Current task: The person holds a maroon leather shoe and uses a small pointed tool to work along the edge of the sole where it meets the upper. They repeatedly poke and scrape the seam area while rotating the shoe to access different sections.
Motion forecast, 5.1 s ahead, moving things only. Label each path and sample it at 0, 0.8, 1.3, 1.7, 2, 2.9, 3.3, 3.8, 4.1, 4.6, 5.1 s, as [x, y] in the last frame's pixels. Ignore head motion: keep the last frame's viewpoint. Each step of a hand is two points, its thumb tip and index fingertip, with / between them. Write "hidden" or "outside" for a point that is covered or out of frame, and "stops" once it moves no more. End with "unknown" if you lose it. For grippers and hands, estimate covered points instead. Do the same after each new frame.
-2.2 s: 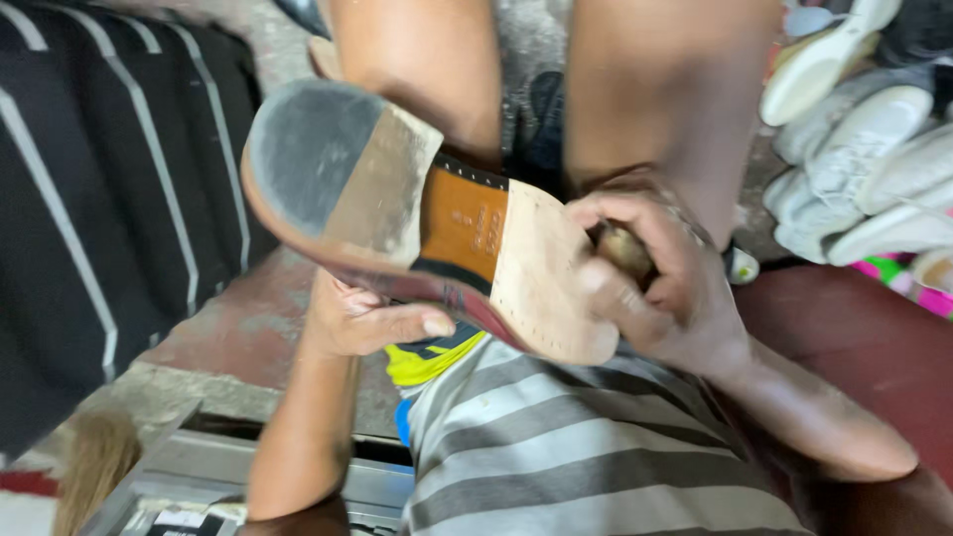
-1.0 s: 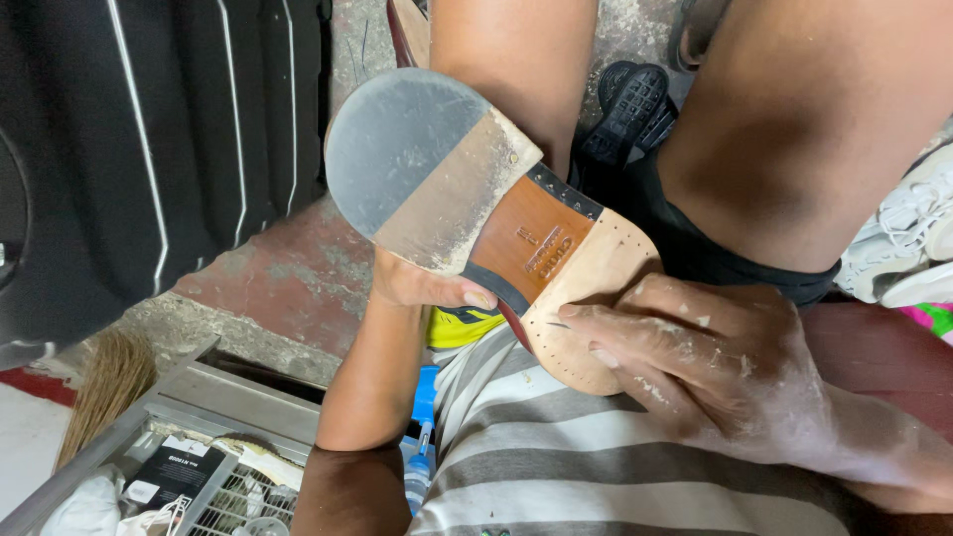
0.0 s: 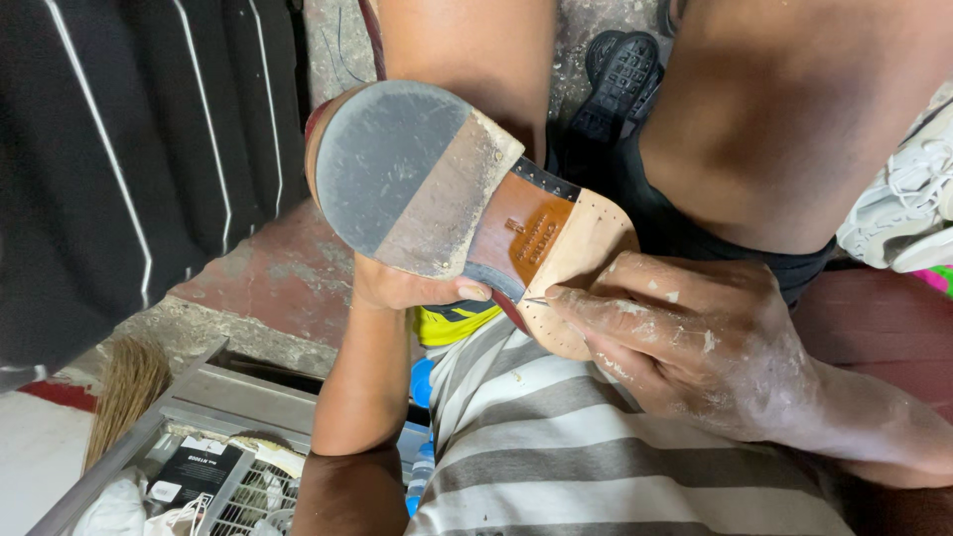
maroon leather shoe: [469, 216] [463, 210] [466, 193] [478, 177] [463, 185] [484, 176] [500, 162] [496, 173] [503, 173] [516, 174] [524, 175]
wooden-handled awl: [572, 308] [570, 302] [579, 286] [605, 265] [587, 283] [631, 270] [647, 258] [620, 259] [633, 273] [644, 268] [648, 264]
left hand: [474, 294]/[440, 181] [474, 288]/[442, 177] [490, 276]/[457, 165] [508, 273]/[501, 216] [478, 281]/[470, 198] [510, 295]/[502, 223] [531, 299]/[532, 223] [535, 284]/[526, 231] [531, 278]/[524, 241] [526, 281]/[530, 240] [521, 281]/[530, 241]
right hand: [591, 337]/[563, 299] [588, 325]/[564, 293] [604, 312]/[572, 273] [625, 280]/[591, 245] [613, 307]/[580, 267] [634, 287]/[605, 248] [655, 271]/[620, 232] [640, 293]/[601, 250] [622, 280]/[594, 253] [616, 281]/[592, 265] [609, 287]/[596, 285]

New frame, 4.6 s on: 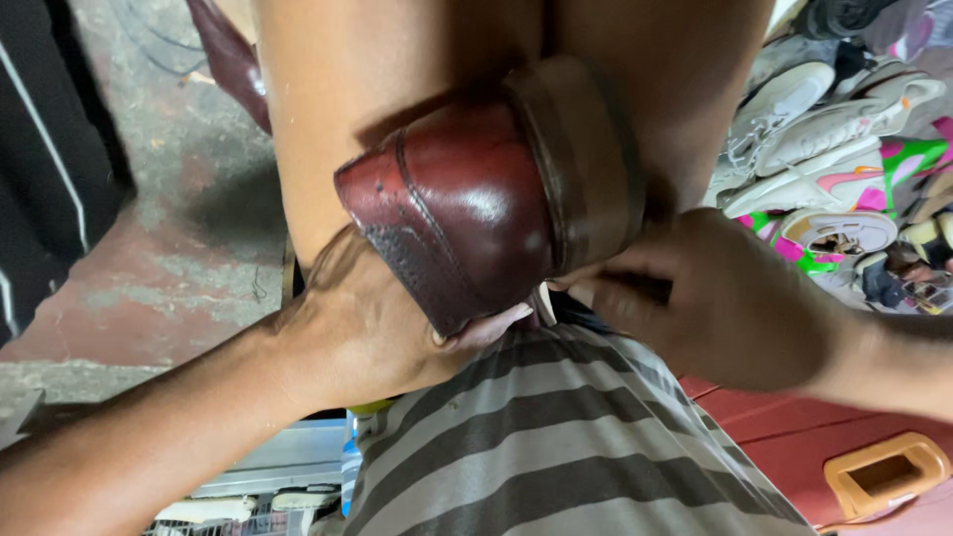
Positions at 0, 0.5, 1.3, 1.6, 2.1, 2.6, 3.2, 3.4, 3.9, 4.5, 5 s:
maroon leather shoe: [488, 201] [496, 201] [504, 201] [496, 204] [485, 197] [466, 183] [460, 181] [464, 174] [416, 174] hidden hidden
wooden-handled awl: [618, 281] [616, 275] [602, 290] [619, 284] [577, 312] [604, 276] [583, 268] [585, 260] [690, 149] [559, 346] [546, 340]
left hand: [517, 320]/[516, 275] [510, 320]/[516, 276] [499, 326]/[509, 276] [500, 331]/[511, 288] [518, 318]/[506, 276] [521, 311]/[512, 244] [525, 304]/[505, 245] [529, 300]/[511, 247] [471, 295]/[457, 240] unknown
right hand: [592, 298]/[562, 282] [582, 303]/[563, 301] [587, 309]/[566, 290] [566, 300]/[561, 303] [564, 300]/[527, 273] [580, 292]/[568, 268] [598, 266]/[584, 243] [579, 282]/[596, 242] [695, 199]/[675, 154] [583, 353]/[543, 324] [571, 364]/[537, 329]

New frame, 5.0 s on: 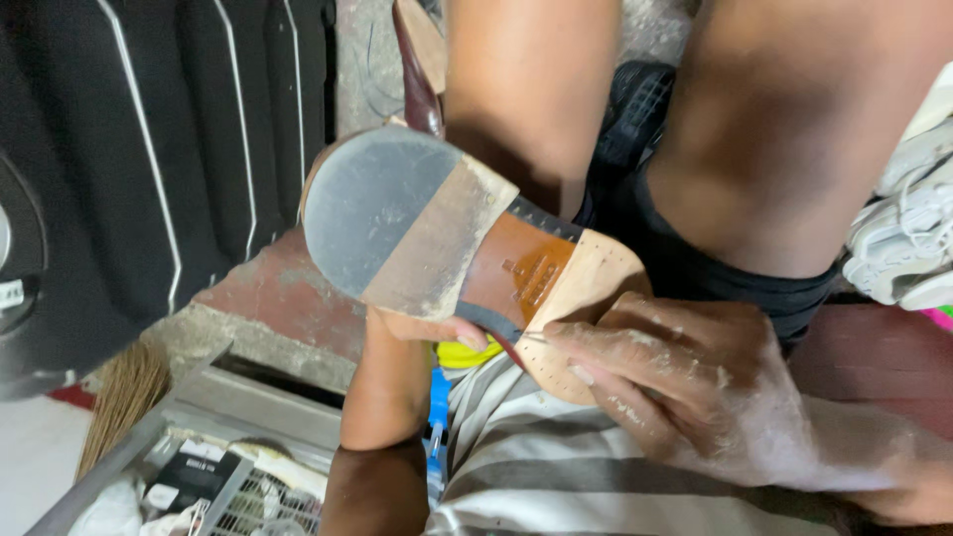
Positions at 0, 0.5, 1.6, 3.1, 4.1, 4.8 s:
maroon leather shoe: hidden hidden hidden [518, 206] [534, 222] [544, 226]
wooden-handled awl: [572, 347] [563, 400] [587, 342] [664, 294] [648, 312] [664, 312]
right hand: [594, 375]/[561, 333] [580, 416]/[540, 371] [610, 365]/[579, 326] [645, 302]/[613, 266] [627, 325]/[605, 299] [621, 309]/[613, 306]

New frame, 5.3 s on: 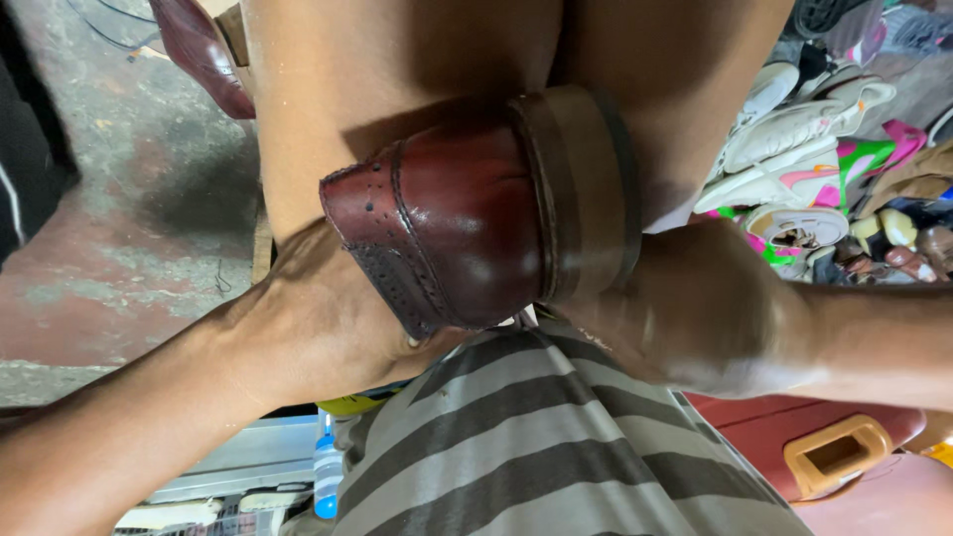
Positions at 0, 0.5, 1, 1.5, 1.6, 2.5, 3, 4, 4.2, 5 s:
maroon leather shoe: [482, 211] [466, 202] [456, 208] [447, 208] [443, 208] [427, 172] [432, 172] [416, 128] [399, 189] [365, 223]
wooden-handled awl: [610, 298] [601, 290] [604, 286] [608, 282] [608, 280] [604, 257] [571, 267] [700, 229] [724, 221] [492, 317]
left hand: [470, 318]/[495, 278] [464, 320]/[489, 279] [455, 317]/[483, 276] [461, 312]/[473, 280] [463, 311]/[471, 278] [495, 318]/[482, 228] [529, 269]/[480, 207] [507, 247]/[441, 172] [437, 281]/[380, 131] [364, 308]/[291, 126]
right hand: [572, 315]/[539, 285] [561, 304]/[525, 283] [546, 298]/[530, 280] [544, 301]/[525, 289] [546, 308]/[519, 286] [556, 276]/[543, 256] [557, 278]/[556, 260] [686, 215]/[654, 178] [700, 229]/[679, 187] [497, 330]/[472, 303]

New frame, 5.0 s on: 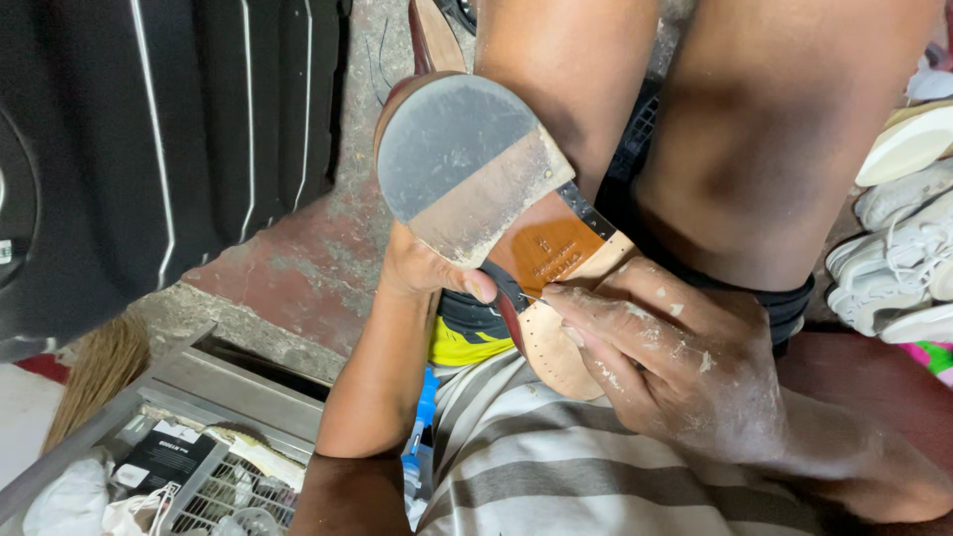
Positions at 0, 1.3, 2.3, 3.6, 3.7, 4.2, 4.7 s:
maroon leather shoe: [499, 231] [515, 227] [548, 182] [589, 218] [594, 226] [615, 236] [633, 237]
wooden-handled awl: [573, 310] [592, 300] [653, 278] [705, 308] [712, 319] hidden hidden
left hand: [479, 292]/[468, 153] [507, 303]/[488, 162] [557, 303]/[562, 227] [546, 286]/[556, 254] [541, 287]/[549, 258] [529, 292]/[527, 280] [540, 305]/[517, 289]
right hand: [576, 325]/[559, 290] [607, 323]/[588, 285] [664, 300]/[636, 256] [657, 311]/[643, 296] [658, 312]/[651, 305] [655, 319]/[646, 301] [659, 306]/[645, 274]

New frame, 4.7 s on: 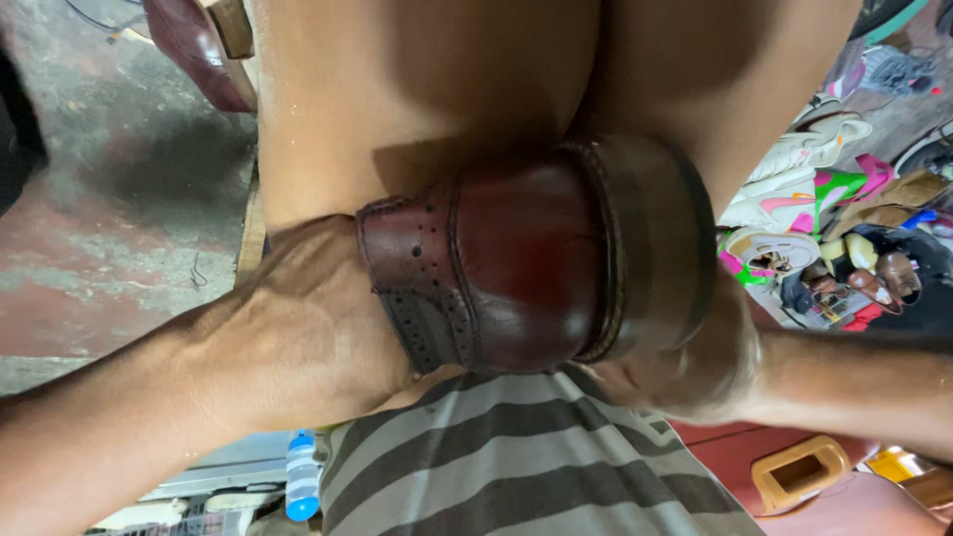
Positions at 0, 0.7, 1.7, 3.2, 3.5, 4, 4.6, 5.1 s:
maroon leather shoe: [533, 256] [516, 236] [533, 203] [464, 180] [461, 187] [449, 174] [391, 225] [379, 230]
wooden-handled awl: hidden [627, 329] [652, 259] [592, 249] [584, 252] [572, 271] [672, 304] [491, 349]
left hand: [445, 358]/[412, 345] [473, 351]/[447, 303] [538, 284]/[471, 176] [537, 276]/[506, 212] [533, 295]/[502, 221] [544, 260]/[500, 191] [375, 334]/[310, 93] [348, 326]/[282, 95]
right hand: [571, 327]/[553, 296] [563, 335]/[544, 308] [607, 277]/[600, 251] [573, 279]/[556, 245] [569, 273]/[545, 267] [587, 291]/[544, 244] [652, 323]/[640, 276] [508, 358]/[478, 334]

